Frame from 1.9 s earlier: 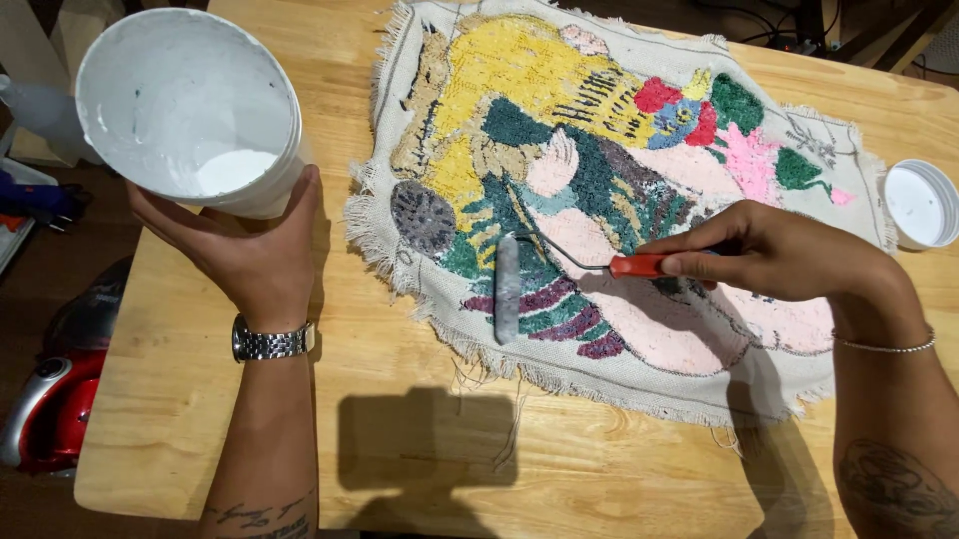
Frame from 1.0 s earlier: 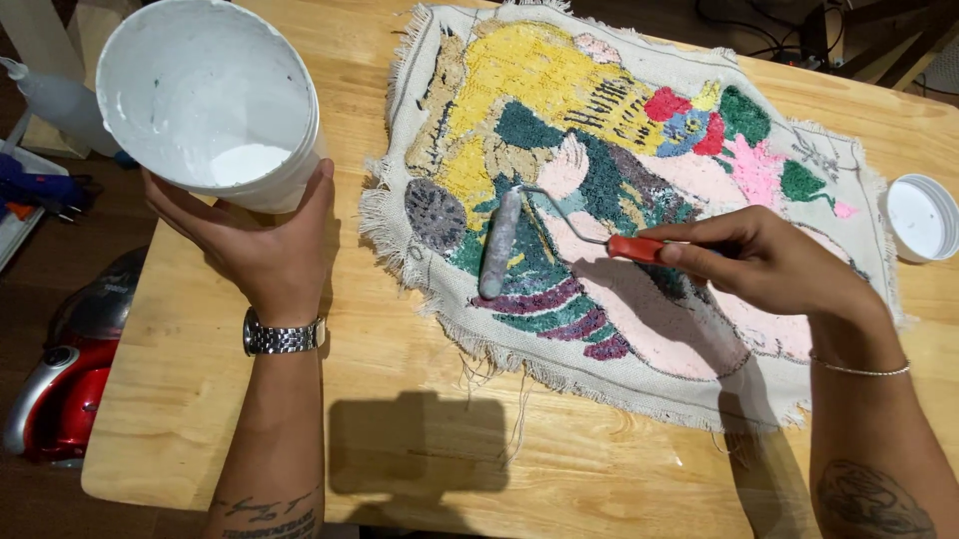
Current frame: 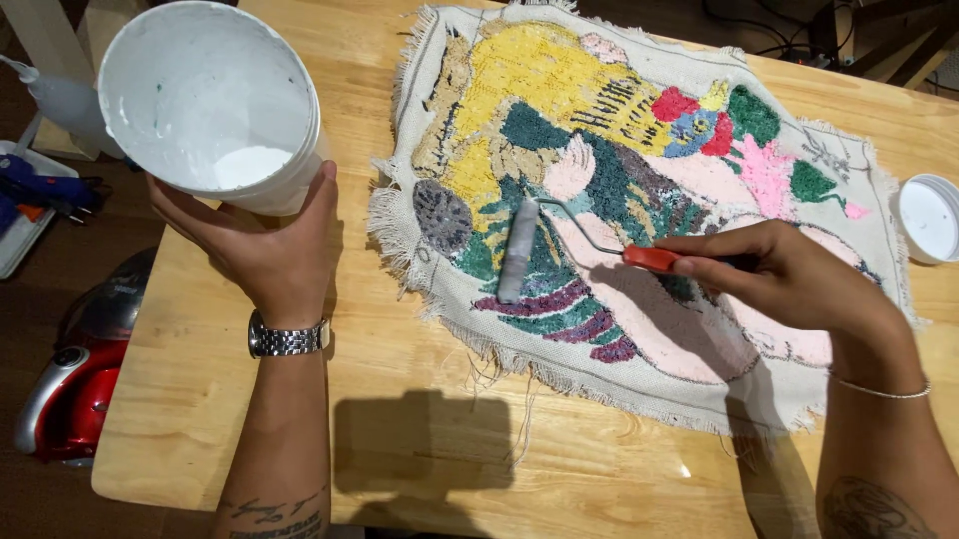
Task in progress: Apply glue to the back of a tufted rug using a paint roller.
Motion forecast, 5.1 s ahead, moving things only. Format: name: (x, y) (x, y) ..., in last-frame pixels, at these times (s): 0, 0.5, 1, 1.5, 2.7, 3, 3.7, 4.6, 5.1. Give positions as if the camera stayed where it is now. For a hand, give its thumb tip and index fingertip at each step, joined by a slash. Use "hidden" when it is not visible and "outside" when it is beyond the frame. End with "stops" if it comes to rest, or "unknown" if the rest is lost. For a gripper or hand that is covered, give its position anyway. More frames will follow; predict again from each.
white plastic glue tub: (216, 109) (222, 110) (221, 107) (214, 108) (221, 110) (229, 113) (224, 116) (231, 123) (332, 146)
small paint roller with red handle: (634, 256) (600, 237) (577, 245) (597, 252) (559, 229) (545, 222) (528, 191) (540, 174) (543, 200)
left hand: (329, 190)/(157, 173) (335, 187)/(162, 167) (334, 184)/(162, 165) (334, 180)/(157, 164) (334, 177)/(154, 171) (337, 176)/(157, 167) (331, 178)/(152, 173) (335, 180)/(159, 172) (379, 197)/(215, 137)
right hand: (676, 268)/(656, 251) (652, 248)/(628, 230) (628, 268)/(608, 237) (644, 272)/(623, 244) (596, 245)/(577, 225) (578, 237)/(568, 225) (564, 208)/(540, 197) (571, 199)/(552, 178) (601, 232)/(595, 176)

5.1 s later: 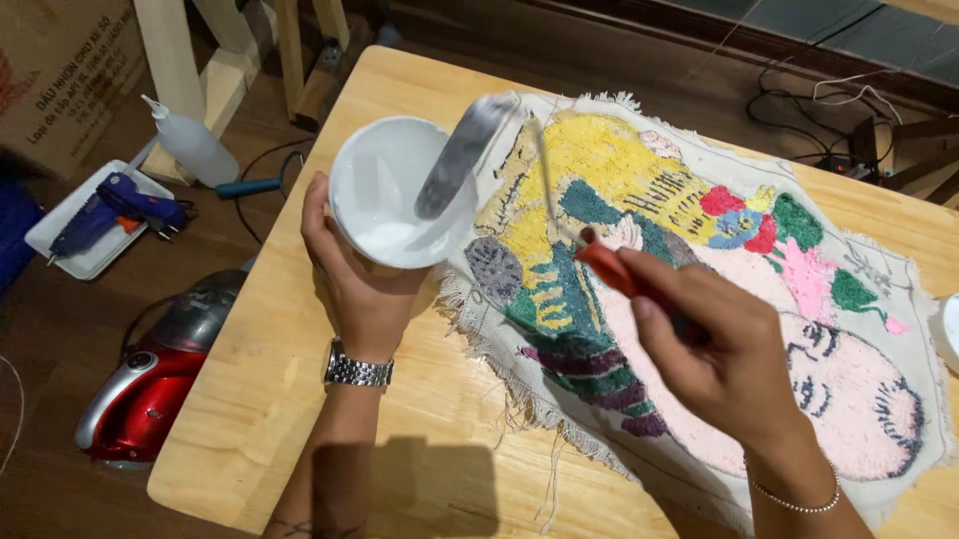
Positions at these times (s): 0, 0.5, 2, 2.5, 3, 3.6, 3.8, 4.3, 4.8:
white plastic glue tub: (405, 193) (424, 216) (309, 179) (318, 178) stops
small paint roller with red handle: (596, 259) (497, 261) (622, 263) (614, 265) (609, 258) (609, 257) (633, 244) (626, 246) (631, 256)
left hand: (442, 241)/(318, 180) (451, 248)/(347, 190) (379, 234)/(265, 207) (453, 245)/(449, 252) (447, 242)/(453, 248) (447, 242)/(453, 249) (447, 244)/(452, 250) (449, 247)/(453, 255) (454, 286)/(459, 281)
right hand: (650, 293)/(647, 242) (569, 330)/(529, 262) (681, 297)/(646, 275) (671, 301)/(636, 275) (665, 301)/(632, 273) (665, 298)/(636, 271) (682, 290)/(654, 261) (678, 283)/(648, 257) (687, 290)/(655, 265)

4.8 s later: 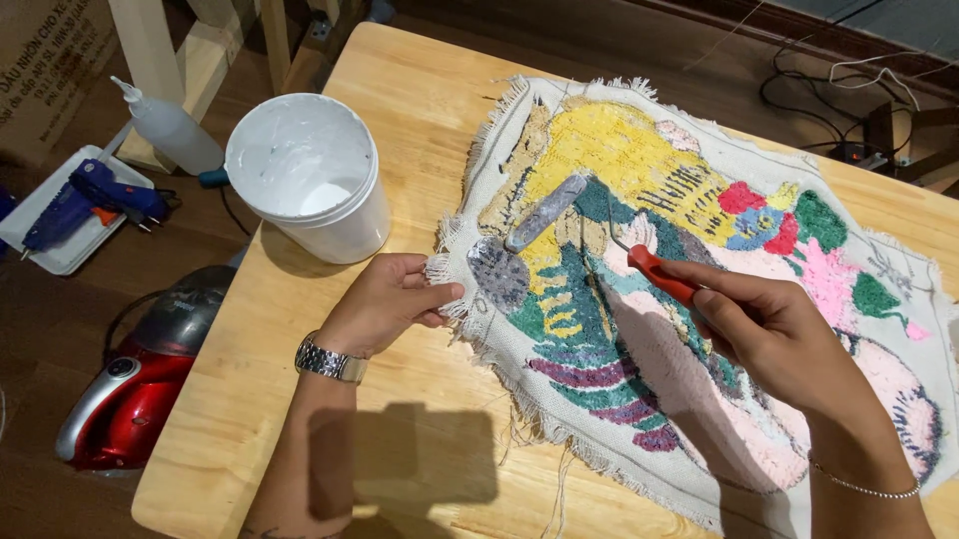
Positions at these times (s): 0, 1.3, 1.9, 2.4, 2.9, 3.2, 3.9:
small paint roller with red handle: (641, 259) (653, 254) (620, 233) (621, 247) (588, 244) (609, 247) (594, 230)
left hand: (455, 288)/(461, 282) (460, 297)/(438, 306) stops
right hand: (700, 295)/(666, 269) (719, 270)/(679, 259) (684, 244)/(648, 234) (678, 265)/(641, 251) (653, 270)/(623, 253) (673, 268)/(645, 255) (649, 231)/(630, 227)

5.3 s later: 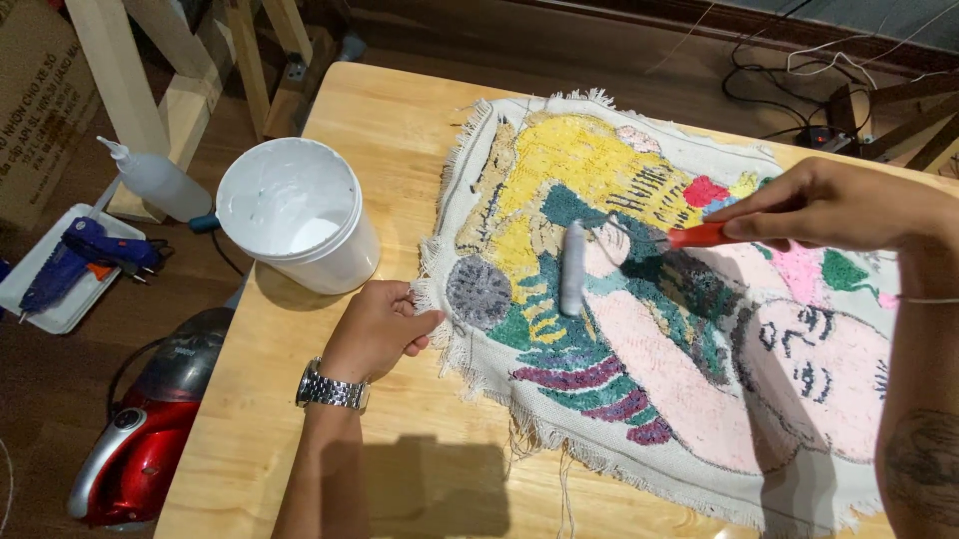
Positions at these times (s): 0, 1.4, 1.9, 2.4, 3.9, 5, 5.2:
white plastic glue tub: (300, 214) (300, 214) (300, 214) (309, 215) (299, 198) stops
small paint roller with red handle: (680, 237) (652, 199) (687, 210) (674, 186) (657, 205) (782, 267) (854, 268)
left hand: (442, 316)/(433, 322) (445, 317)/(423, 327) (363, 307)/(302, 342) (387, 275)/(278, 202) (379, 250)/(283, 196) (386, 250)/(294, 204) (391, 251)/(304, 204)
right hand: (746, 236)/(732, 234) (690, 198)/(677, 200) (732, 204)/(715, 199) (714, 183)/(711, 188) (692, 186)/(690, 186) (832, 265)/(822, 260) (910, 262)/(908, 267)

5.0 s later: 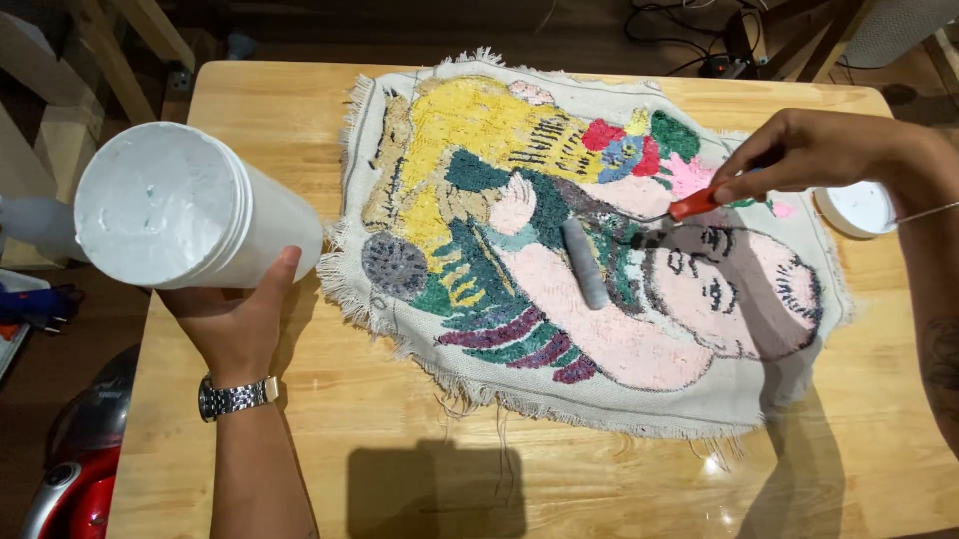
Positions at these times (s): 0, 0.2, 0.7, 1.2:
white plastic glue tub: (195, 210) (199, 214) (292, 195) (468, 215)
small paint roller with red handle: (682, 208) (749, 198) (664, 217) (739, 232)
left hand: (296, 256)/(184, 226) (301, 257)/(194, 225) (381, 257)/(283, 196) (483, 256)/(413, 158)
right hand: (721, 199)/(716, 195) (792, 184)/(793, 189) (697, 211)/(692, 219) (787, 259)/(773, 248)

